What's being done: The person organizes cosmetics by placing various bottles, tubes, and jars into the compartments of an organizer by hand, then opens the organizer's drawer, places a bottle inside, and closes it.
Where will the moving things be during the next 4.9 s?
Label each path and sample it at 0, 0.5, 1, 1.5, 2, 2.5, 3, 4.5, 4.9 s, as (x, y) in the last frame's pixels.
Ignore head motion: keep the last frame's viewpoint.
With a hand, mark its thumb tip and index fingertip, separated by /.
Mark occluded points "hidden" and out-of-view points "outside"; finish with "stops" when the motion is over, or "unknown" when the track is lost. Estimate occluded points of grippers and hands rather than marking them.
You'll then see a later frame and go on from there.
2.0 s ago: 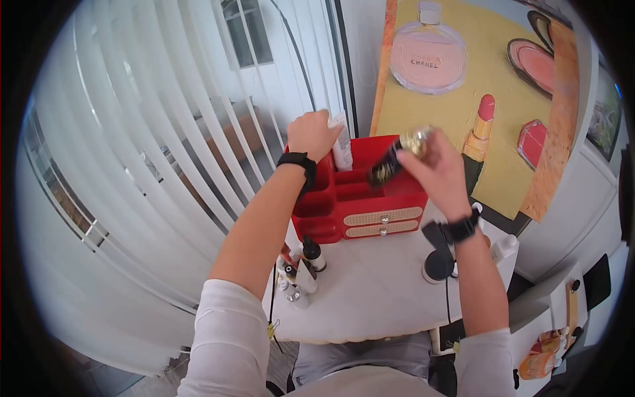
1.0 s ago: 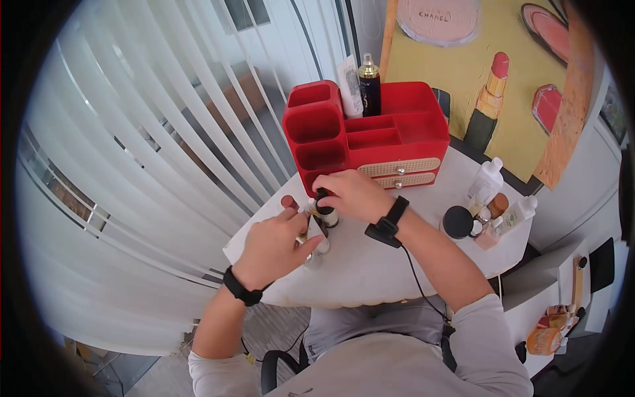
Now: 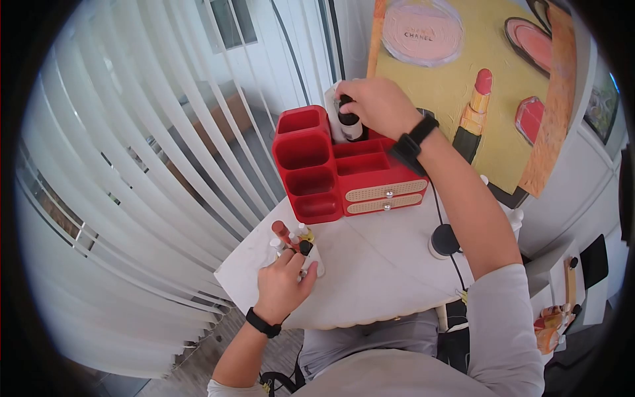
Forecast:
clear bottle with silver cap: hidden hidden hidden (298, 279) (347, 282) (384, 99) (386, 112) stops
small white tube: (316, 260) (316, 260) (316, 260) (316, 260) (357, 258) (451, 183) (428, 108) (386, 95) (386, 95)
small white pump bottle: (276, 246) (276, 246) (276, 246) (276, 246) (276, 246) hidden hidden (287, 257) (330, 153)
amber oil bottle with black cap: (294, 257) (294, 257) (294, 257) (294, 257) (294, 257) hidden hidden (305, 269) (363, 169)
small bottle with black cap and white label: (306, 247) (306, 247) (306, 247) (306, 247) (306, 247) hidden hidden (313, 259) (393, 171)
left hand: (314, 265)/(304, 265) (315, 266)/(305, 262) (316, 271)/(302, 259) (312, 298)/(294, 278) (356, 297)/(352, 274) (394, 118)/(382, 105) (386, 123)/(381, 91) (310, 280)/(304, 263) (363, 185)/(352, 158)
right hand: (346, 105)/(344, 94) (357, 109)/(355, 98) (383, 130)/(380, 116) (336, 241)/(331, 223) (360, 275)/(356, 251) (428, 197)/(439, 173) (419, 122)/(429, 107) (314, 276)/(308, 246) (378, 185)/(382, 156)

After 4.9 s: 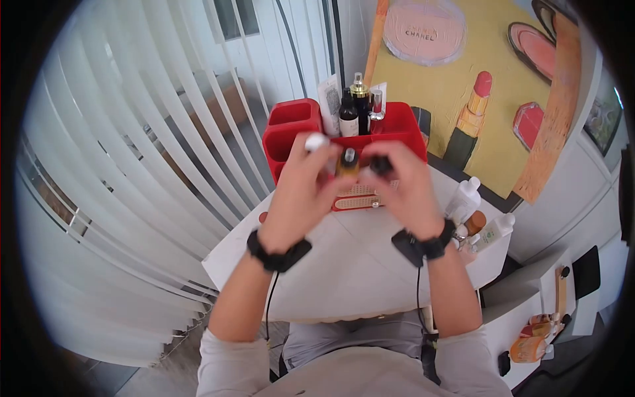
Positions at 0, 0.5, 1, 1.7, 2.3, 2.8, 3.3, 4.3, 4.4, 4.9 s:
small white pump bottle: (316, 147) (326, 111) (328, 118) (330, 127) stops
amber oil bottle with black cap: (348, 164) (348, 124) (349, 135) stops
small bottle with black cap and white label: (380, 168) (367, 132) stops
coral pink bottle: (264, 217) hidden hidden (286, 233) (313, 194) (341, 155) (337, 153) stops
pink nail polish with white cap: hidden hidden hidden (290, 238) (350, 155) (350, 154) (354, 158) stops
yellow nail polish with white cap: (294, 226) (294, 226) (294, 226) (303, 237) (368, 165) (367, 156) stops
round powder jar with black lid: (431, 242) (431, 242) (431, 242) (431, 242) (431, 242) (431, 242) (431, 242) (431, 242) (363, 242) (362, 244)
large flat white bottle: (463, 199) (463, 199) (463, 199) (463, 199) (463, 199) (463, 199) (463, 199) (463, 199) (460, 202) (443, 99)
left hand: (349, 180)/(339, 153) (350, 134)/(337, 120) (344, 149)/(338, 130) (294, 248)/(296, 225) (354, 163)/(346, 128) (356, 160)/(342, 137) (338, 164)/(338, 133) (353, 239)/(349, 219) (359, 251)/(357, 223) (357, 263)/(363, 221)
right hand: (363, 181)/(370, 152) (363, 147)/(366, 123) (361, 147)/(365, 123) (295, 251)/(300, 234) (363, 162)/(358, 146) (358, 168)/(365, 154) (377, 244)/(380, 221) (460, 185)/(469, 161) (468, 191)/(476, 166) (449, 95)/(458, 66)

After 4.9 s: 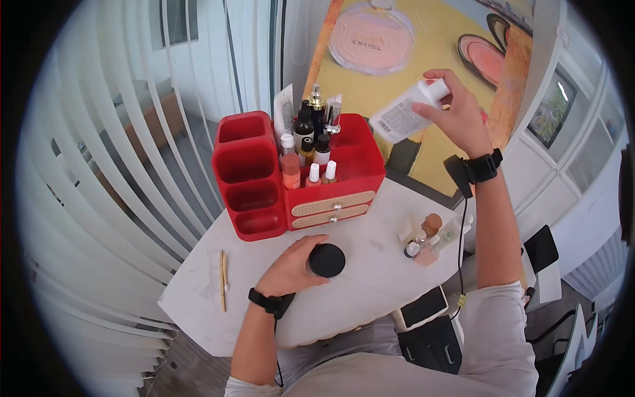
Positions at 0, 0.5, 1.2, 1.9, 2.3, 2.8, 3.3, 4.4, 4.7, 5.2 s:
round powder jar with black lid: (325, 261) (297, 259) (287, 256) (289, 256) (288, 258) (289, 256) (286, 256) (287, 258) (291, 257) (295, 256)
large flat white bottle: (407, 112) (349, 244) (311, 253) (314, 252) (314, 252) (314, 251) (313, 252) (312, 252) (315, 251) (317, 250)
small clear bottle with white label: (406, 230) (407, 231) (408, 232) (349, 129) (348, 124) stops
pink perfume bottle: (427, 254) (427, 254) (427, 254) (427, 254) (427, 254) (423, 261) (362, 131) stops
small blue jar with silver lid: (412, 249) (412, 249) (412, 249) (412, 249) (412, 249) (412, 249) (412, 249) (372, 258) (366, 155) (344, 135)
left hand: (328, 282)/(327, 239) (298, 278)/(302, 240) (312, 273)/(304, 242) (310, 273)/(305, 242) (307, 275)/(302, 244) (312, 272)/(304, 242) stops
right hand: (416, 109)/(426, 81) (350, 251)/(348, 223) (419, 227)/(421, 215) (344, 109)/(357, 115) (404, 159)/(412, 152) (435, 254)/(438, 249) (364, 121)/(372, 114) (381, 260)/(377, 254) (364, 172)/(367, 150) (349, 135)/(350, 134)

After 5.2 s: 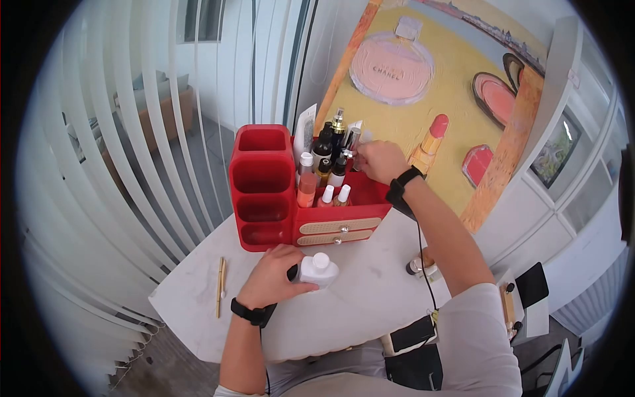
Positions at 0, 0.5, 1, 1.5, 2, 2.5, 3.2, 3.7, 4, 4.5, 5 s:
amber jar with brown lid: (430, 254) (430, 254) (425, 257) (394, 171) (375, 182) stops
small dark jar with shiny lid: (415, 267) (415, 267) (415, 267) (415, 267) (415, 267) (384, 270) (354, 183) stops
pale nail polish with white cap: (433, 270) (433, 270) (433, 270) (433, 270) (433, 270) hidden hidden hidden (400, 220) (389, 192) (388, 193)
left hand: (315, 289)/(308, 263) (313, 290)/(308, 263) (311, 291)/(307, 263) (313, 291)/(311, 263) (308, 292)/(310, 263) (305, 293)/(307, 265) (305, 293)/(307, 265) (308, 293)/(305, 266) (306, 293)/(307, 265) (298, 292)/(300, 255) (305, 295)/(307, 261)
right hand: (363, 162)/(364, 160) (410, 208)/(417, 207) (433, 258)/(435, 251) (396, 179)/(393, 158) (400, 194)/(405, 183) (387, 277)/(384, 263) (366, 188)/(370, 172) (414, 280)/(421, 271) (407, 226)/(409, 217) (386, 197)/(393, 187) (441, 271)/(458, 254)

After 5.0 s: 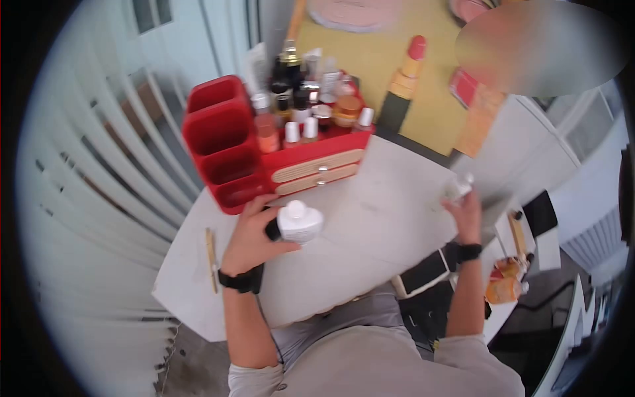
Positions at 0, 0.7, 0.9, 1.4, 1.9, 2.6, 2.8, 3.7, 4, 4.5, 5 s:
round powder jar with black lid: (273, 228) (275, 228) (257, 220) (257, 220) (263, 218) (264, 207) (267, 201) (304, 200) (305, 202) hidden hidden
large flat white bottle: (300, 221) (296, 219) (280, 197) (331, 122) (342, 104) stops
square white bottle with green label: (457, 190) (332, 228) (331, 232) (331, 232) (331, 232) (331, 232) (331, 232) (392, 232) (379, 232) (351, 209) (396, 187)
lower red drawer with rattan front: (319, 179) (319, 179) (319, 179) (319, 179) (319, 179) (323, 191) (330, 205) (341, 228) (341, 228) (330, 182) hidden
upper red drawer with rattan front: (319, 165) (319, 165) (319, 165) (319, 165) (319, 165) (319, 165) (319, 165) (319, 165) (319, 165) (319, 165) (324, 183)
left hand: (294, 250)/(288, 212) (294, 237)/(288, 208) (289, 220)/(271, 191) (283, 208)/(256, 180) (276, 229)/(261, 203) (276, 226)/(247, 183) (283, 219)/(247, 180) (321, 212)/(296, 187) (319, 215)/(297, 196) (309, 195)/(303, 181) (328, 208)/(331, 184)
right hand: (442, 201)/(458, 181) (327, 252)/(330, 207) (332, 229)/(335, 164) (329, 143)/(338, 90) (337, 114)/(337, 80) (334, 199)/(323, 189) (344, 233)/(330, 211) (370, 254)/(371, 230) (361, 253)/(360, 229) (340, 229)/(333, 194) (375, 214)/(381, 179)

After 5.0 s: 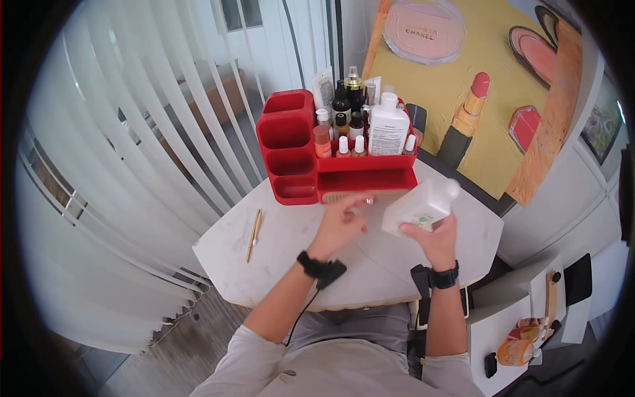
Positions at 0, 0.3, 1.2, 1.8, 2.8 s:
square white bottle with green label: (420, 207) (367, 192) hidden hidden hidden
upper red drawer with rattan front: (366, 196) (370, 234) (365, 180) stops
small makeup brush with white tip: (257, 235) (257, 235) (257, 235) (275, 220) (280, 174)
left hand: (363, 217)/(370, 197) (366, 262)/(375, 237) (356, 214)/(350, 192) (275, 232)/(266, 234) (281, 228)/(270, 223)
right hand: (397, 228)/(412, 200) (381, 209)/(378, 170) (414, 196)/(412, 192) (407, 200)/(406, 199) (407, 199)/(405, 199)

